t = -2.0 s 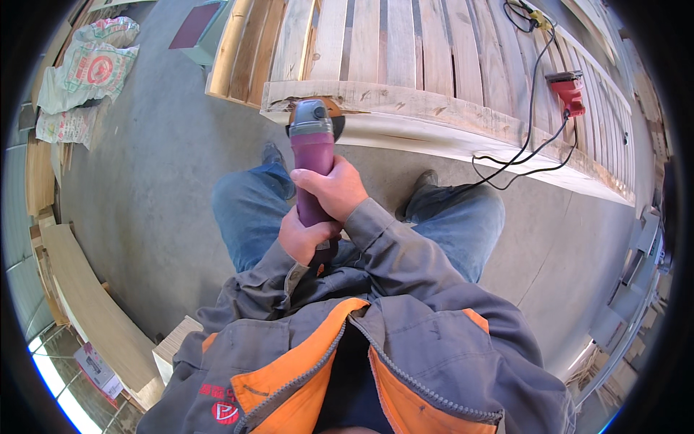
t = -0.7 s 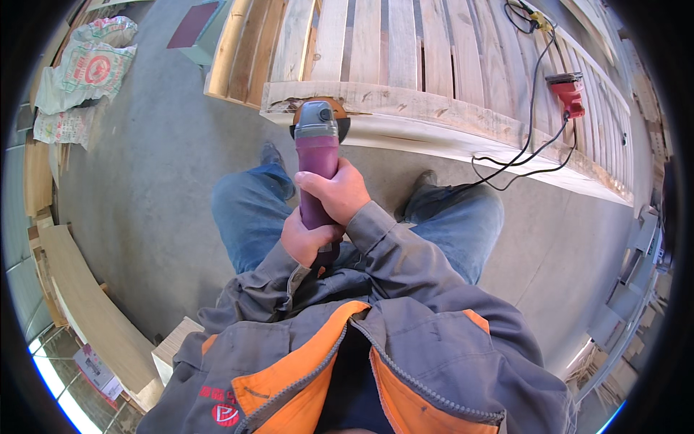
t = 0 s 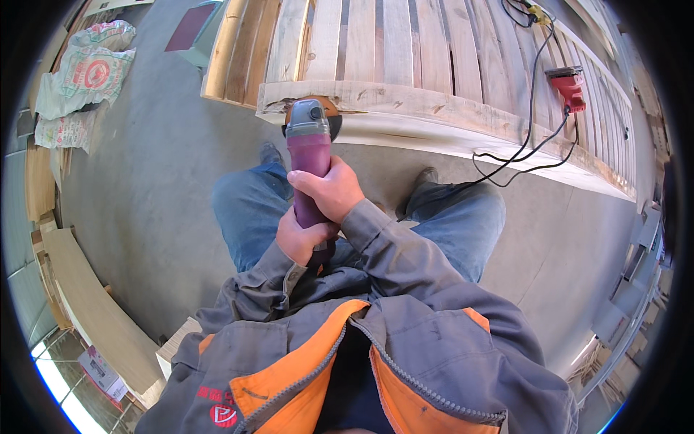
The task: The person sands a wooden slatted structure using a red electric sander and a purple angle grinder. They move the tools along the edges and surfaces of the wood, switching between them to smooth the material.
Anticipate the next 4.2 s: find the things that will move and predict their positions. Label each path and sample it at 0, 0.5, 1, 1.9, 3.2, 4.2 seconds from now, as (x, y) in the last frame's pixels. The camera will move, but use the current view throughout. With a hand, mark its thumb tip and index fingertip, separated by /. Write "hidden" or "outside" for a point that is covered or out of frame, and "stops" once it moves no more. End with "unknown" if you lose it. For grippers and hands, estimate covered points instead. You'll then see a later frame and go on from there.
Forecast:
purple angle grinder: (310, 168) (325, 169) (327, 169) (324, 169) (331, 169) (334, 169)
left hand: (334, 229)/(330, 208) (341, 230)/(340, 209) (345, 232)/(341, 209) (343, 230)/(341, 211) (347, 231)/(345, 209) (350, 231)/(348, 209)
right hand: (293, 174)/(306, 166) (307, 175)/(321, 167) unknown

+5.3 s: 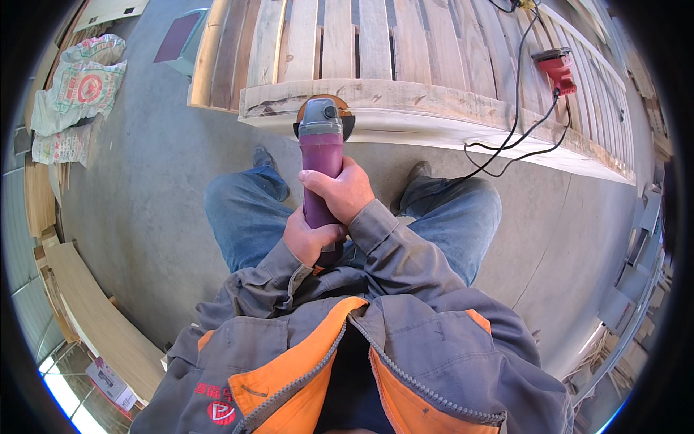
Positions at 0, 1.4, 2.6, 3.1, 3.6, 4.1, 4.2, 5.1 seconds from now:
purple angle grinder: (322, 167) (334, 167) (328, 167) (331, 167) (333, 168) (336, 168) (338, 167) (341, 165)
left hand: (340, 229)/(338, 207) (348, 230)/(347, 206) (347, 230)/(345, 209) (349, 229)/(347, 206) (353, 229)/(348, 207) (354, 230)/(350, 207) (356, 230)/(352, 206) (359, 229)/(356, 206)

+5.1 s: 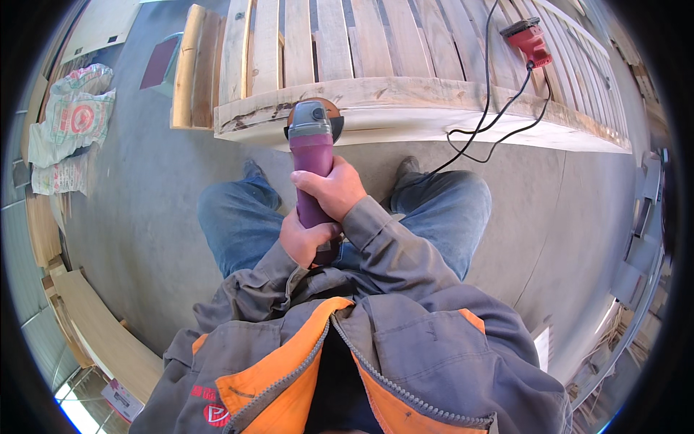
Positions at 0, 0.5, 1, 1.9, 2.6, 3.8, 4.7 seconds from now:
purple angle grinder: (312, 168) (304, 169) (309, 168) (315, 169) (316, 168) (323, 168) (332, 169)
left hand: (336, 228)/(332, 206) (329, 228)/(327, 208) (333, 228)/(329, 206) (337, 230)/(333, 208) (338, 228)/(334, 206) (342, 230)/(339, 209) (350, 230)/(348, 209)
right hand: (295, 175)/(311, 169) (289, 178)/(303, 171) (292, 177)/(308, 169) (299, 176)/(314, 170) (299, 175)/(315, 169) (305, 176)/(320, 170) (315, 175)/(329, 171)

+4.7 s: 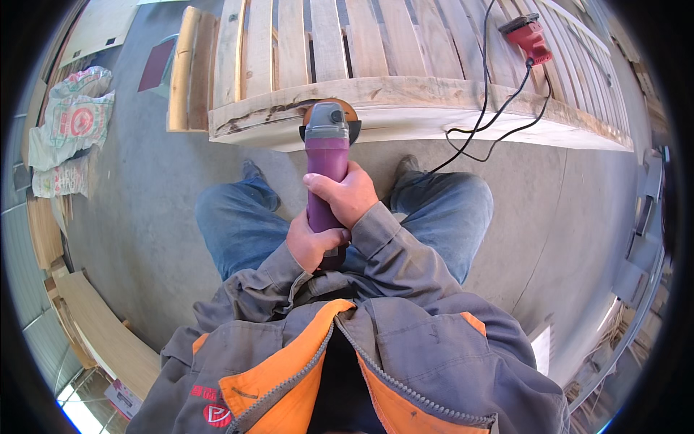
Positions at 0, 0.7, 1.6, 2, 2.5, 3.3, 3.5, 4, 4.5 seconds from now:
purple angle grinder: (326, 171) (329, 169) (335, 167) (340, 168) (333, 166) (345, 166) (348, 166) (344, 165) (352, 164)
left hand: (345, 233)/(343, 212) (345, 232)/(345, 212) (350, 231)/(350, 210) (354, 232)/(352, 211) (350, 229)/(348, 210) (358, 232)/(356, 212) (361, 232)/(358, 210) stops
right hand: (309, 178)/(324, 173) (310, 175)/(324, 169) (317, 173)/(331, 168) (321, 173)/(333, 168) (316, 172)/(328, 168) (327, 170)/(339, 167) (330, 171)/(342, 168) (327, 169)/(337, 166) (336, 169)/(346, 166)

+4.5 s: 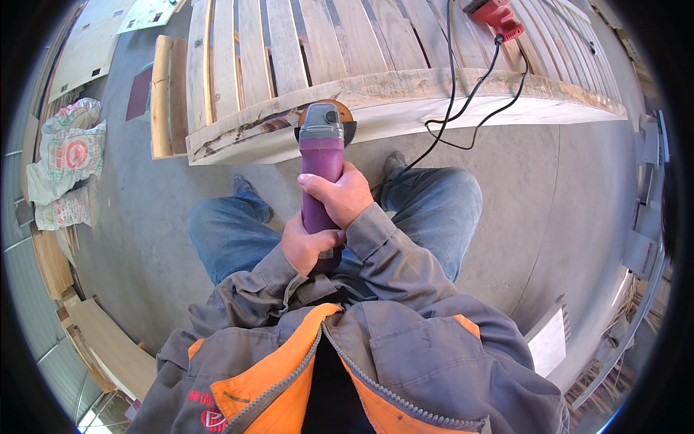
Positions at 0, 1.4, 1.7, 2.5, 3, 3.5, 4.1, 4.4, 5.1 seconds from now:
purple angle grinder: (322, 171) (327, 170) (339, 167) (362, 161) (396, 153) (326, 169) (258, 193) (321, 167) (364, 173)
left hand: (340, 236)/(338, 214) (344, 234)/(344, 214) (352, 232)/(351, 211) (374, 225)/(370, 206) (401, 219)/(396, 200) (343, 230)/(343, 211) (293, 249)/(290, 226) (341, 248)/(313, 211) (328, 263)/(317, 225)
right hand: (304, 179)/(318, 174) (309, 176)/(322, 173) (322, 172)/(334, 169) (347, 164)/(354, 162) (383, 150)/(386, 152) (308, 175)/(319, 170) (242, 208)/(258, 191) (294, 184)/(308, 167) (340, 168)/(350, 162)

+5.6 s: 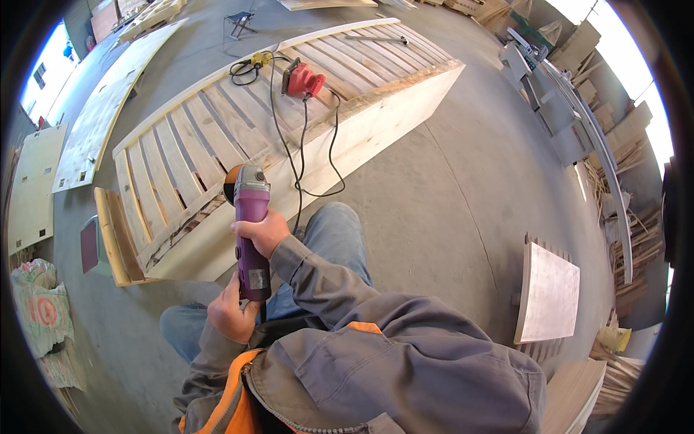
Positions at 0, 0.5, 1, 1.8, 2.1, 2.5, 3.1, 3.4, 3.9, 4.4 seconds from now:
purple angle grinder: (252, 224) (254, 226) (257, 226) (256, 228) (256, 229) (255, 227) (278, 163) (289, 169) (354, 126) (377, 87)
left hand: (259, 296)/(238, 271) (262, 301)/(241, 273) (264, 303)/(242, 274) (256, 298)/(242, 274) (255, 294)/(247, 275) (259, 304)/(257, 277) (282, 248)/(280, 213) (288, 251)/(290, 222) (226, 242)/(224, 237) (176, 153)/(172, 151)
right hand: (234, 227)/(243, 225) (237, 228)/(245, 227) (241, 228)/(248, 225) (241, 224)/(245, 225) (241, 223)/(248, 221) (239, 225)/(246, 224) (273, 205)/(252, 186) (285, 202)/(269, 186) (357, 132)/(337, 126) (371, 89)/(363, 90)

